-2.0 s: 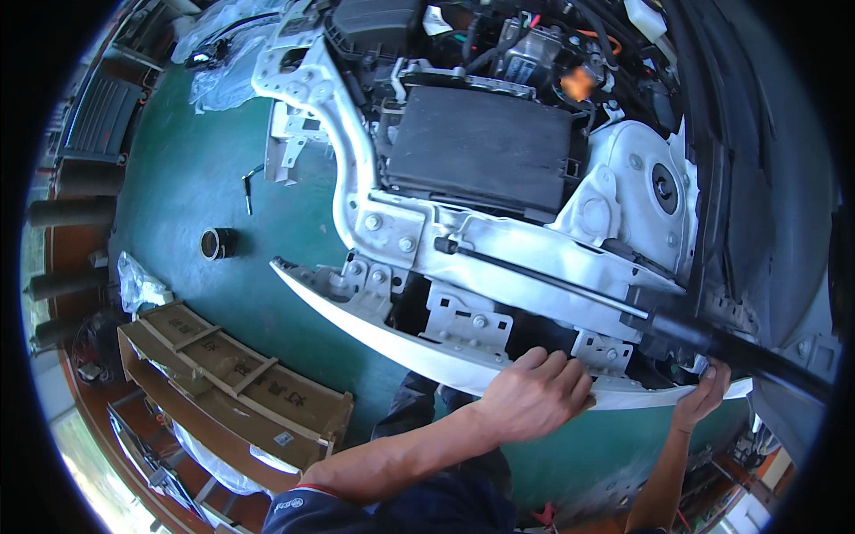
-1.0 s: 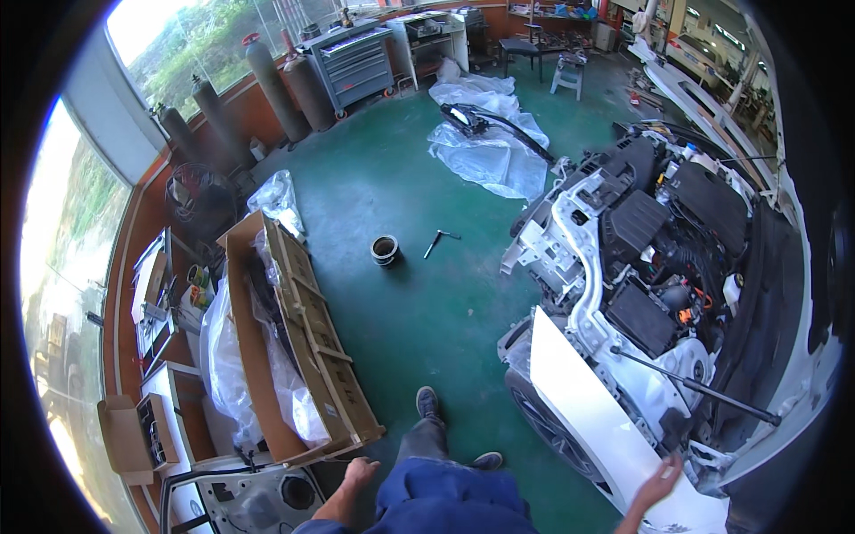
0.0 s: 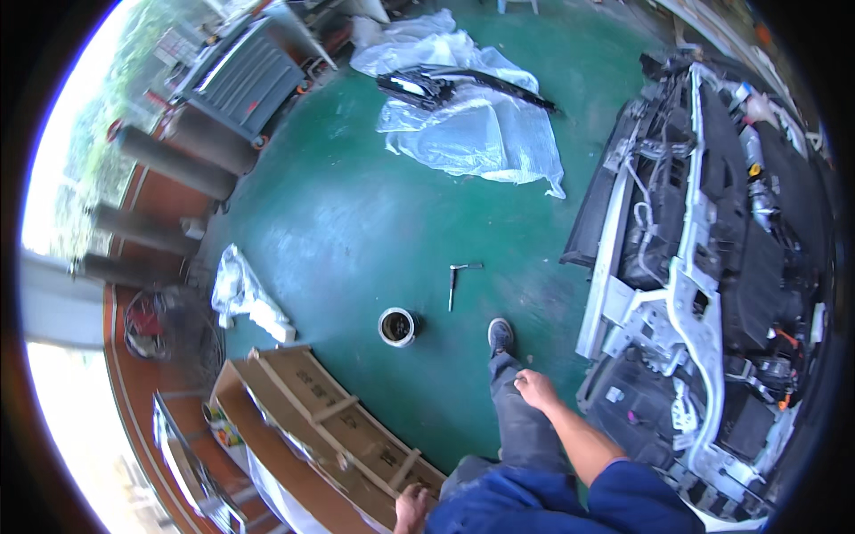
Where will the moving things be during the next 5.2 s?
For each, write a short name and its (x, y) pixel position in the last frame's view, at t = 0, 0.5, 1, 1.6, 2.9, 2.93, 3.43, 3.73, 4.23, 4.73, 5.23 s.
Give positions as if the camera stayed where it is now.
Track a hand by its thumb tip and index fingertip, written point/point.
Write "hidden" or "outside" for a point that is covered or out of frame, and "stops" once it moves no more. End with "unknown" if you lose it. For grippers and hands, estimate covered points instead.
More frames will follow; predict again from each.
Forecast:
ratchet wrench with socket extension: (454, 279) (454, 279) (478, 320) (468, 421) outside outside (688, 525) (695, 519) (708, 512) (701, 512) (701, 514)
left hand: (427, 488)/(421, 484) (435, 403)/(430, 396) (418, 396)/(413, 387) (429, 382)/(442, 374) (659, 492)/(669, 485) (660, 489)/(671, 481) (639, 491)/(646, 475) (639, 493)/(645, 478) (632, 493)/(640, 467) stops
right hand: (517, 382)/(518, 376) (477, 282)/(477, 273) (475, 325)/(480, 325) (453, 444)/(474, 433) outside outside/(672, 533) (690, 529)/(701, 520) (697, 523)/(706, 513) (712, 511)/(704, 515) (697, 525)/(701, 510) (698, 520)/(704, 508)

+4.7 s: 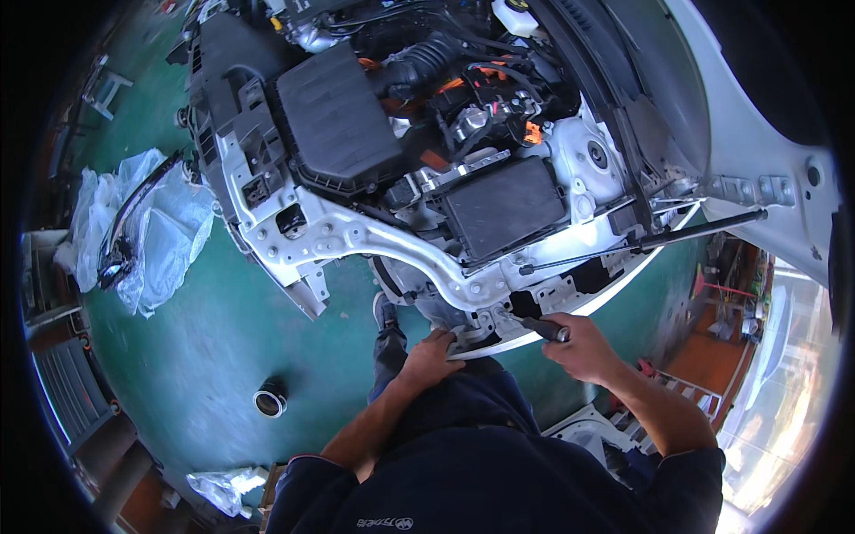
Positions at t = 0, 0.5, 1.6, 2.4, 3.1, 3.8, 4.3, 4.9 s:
ratchet wrench with socket extension: (546, 328) (548, 330) (538, 322) (615, 308) (613, 315) (609, 293) (608, 298) (595, 300)
right hand: (542, 357)/(537, 334) (541, 349)/(543, 324) (547, 339)/(548, 331) (615, 314)/(620, 301) (618, 296)/(606, 310) (599, 306)/(608, 287) (605, 312)/(609, 317) (599, 325)/(605, 305)

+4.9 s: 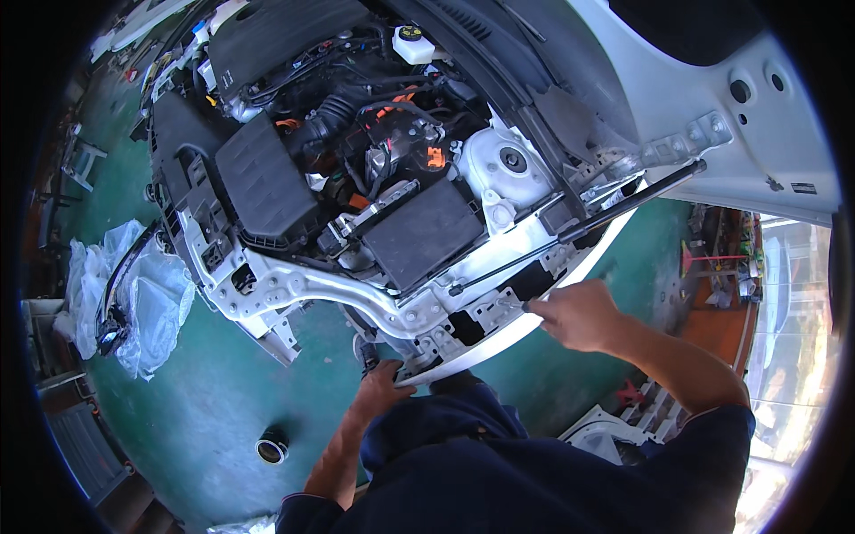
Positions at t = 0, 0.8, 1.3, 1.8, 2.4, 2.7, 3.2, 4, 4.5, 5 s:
ratchet wrench with socket extension: (533, 306) (531, 309) (597, 303) (633, 249) (628, 246) (637, 265) (619, 260) (654, 261) (646, 298) (638, 278)
right hand: (540, 331)/(546, 309) (544, 327)/(538, 313) (600, 315)/(601, 296) (618, 252)/(621, 243) (604, 251)/(604, 246) (608, 239)/(605, 256) (617, 269)/(600, 258) (661, 260)/(638, 256) (654, 308)/(628, 297) (639, 276)/(617, 270)

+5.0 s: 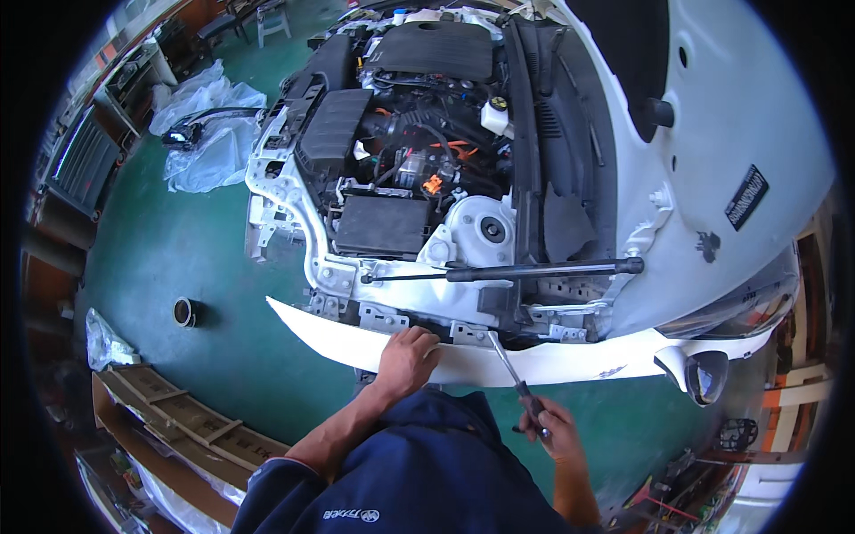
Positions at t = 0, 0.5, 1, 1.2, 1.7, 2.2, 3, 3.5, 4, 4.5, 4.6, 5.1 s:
ratchet wrench with socket extension: (528, 402) (538, 322) (542, 250) (541, 250) (533, 262) stops
left hand: (437, 354)/(435, 342) (431, 356)/(433, 340) (440, 347)/(435, 336) (448, 348)/(441, 339) (455, 348)/(446, 348) (456, 353)/(455, 357) (455, 357)/(461, 355) (454, 358)/(461, 360) stops
right hand: (539, 413)/(524, 396) (521, 271)/(536, 249) (514, 287)/(537, 257) (514, 294)/(540, 263) (498, 345)/(507, 346) (491, 385)/(509, 362) (489, 384)/(501, 349) (487, 390)/(499, 349) (481, 387)/(498, 350) (497, 367)/(507, 348) (505, 359)/(510, 346) (497, 357)/(499, 365)

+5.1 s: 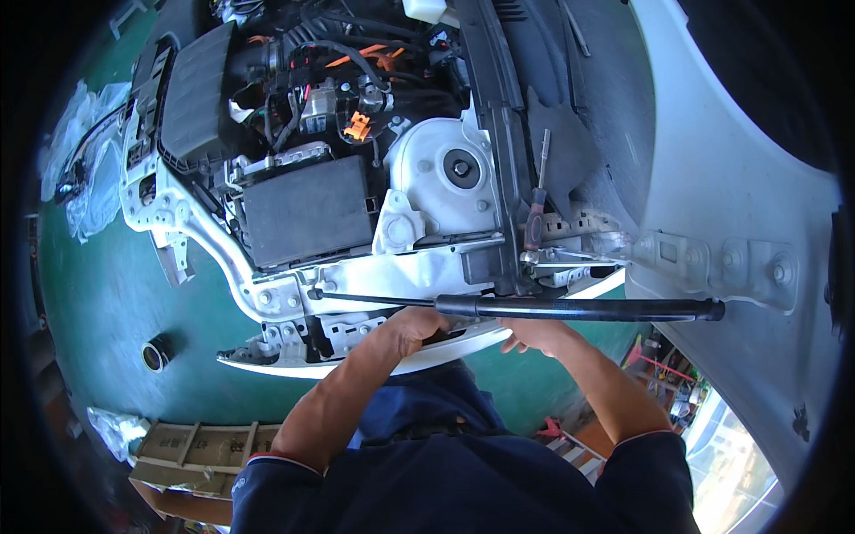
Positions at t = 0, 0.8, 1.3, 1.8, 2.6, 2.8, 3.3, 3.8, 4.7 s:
left hand: (449, 325)/(453, 324) (455, 331)/(461, 321) (452, 329)/(458, 318) (448, 325)/(456, 313) (448, 326)/(454, 317) (447, 327)/(454, 316) (457, 317)/(464, 306) unknown

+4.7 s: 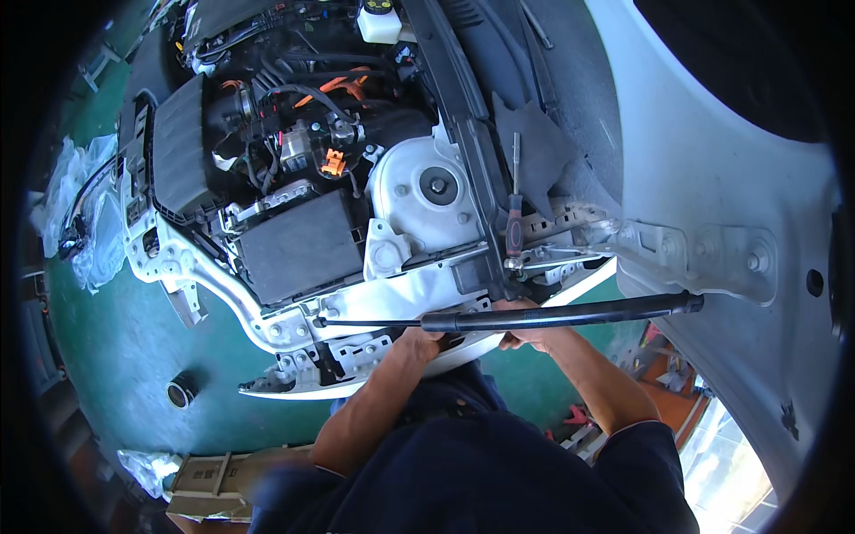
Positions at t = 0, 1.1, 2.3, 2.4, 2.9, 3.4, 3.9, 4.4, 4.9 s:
ratchet wrench with socket extension: (514, 228) (514, 228) (514, 228) (514, 228) (514, 228) (537, 234) (579, 364) (537, 344) (523, 341)
right hand: (494, 316)/(490, 326) (488, 323)/(489, 319) (485, 320)/(489, 329) (485, 321)/(488, 329) (506, 281)/(534, 244) (529, 249)/(547, 231) (572, 377)/(588, 351) (536, 354)/(538, 332) (518, 353)/(520, 332)

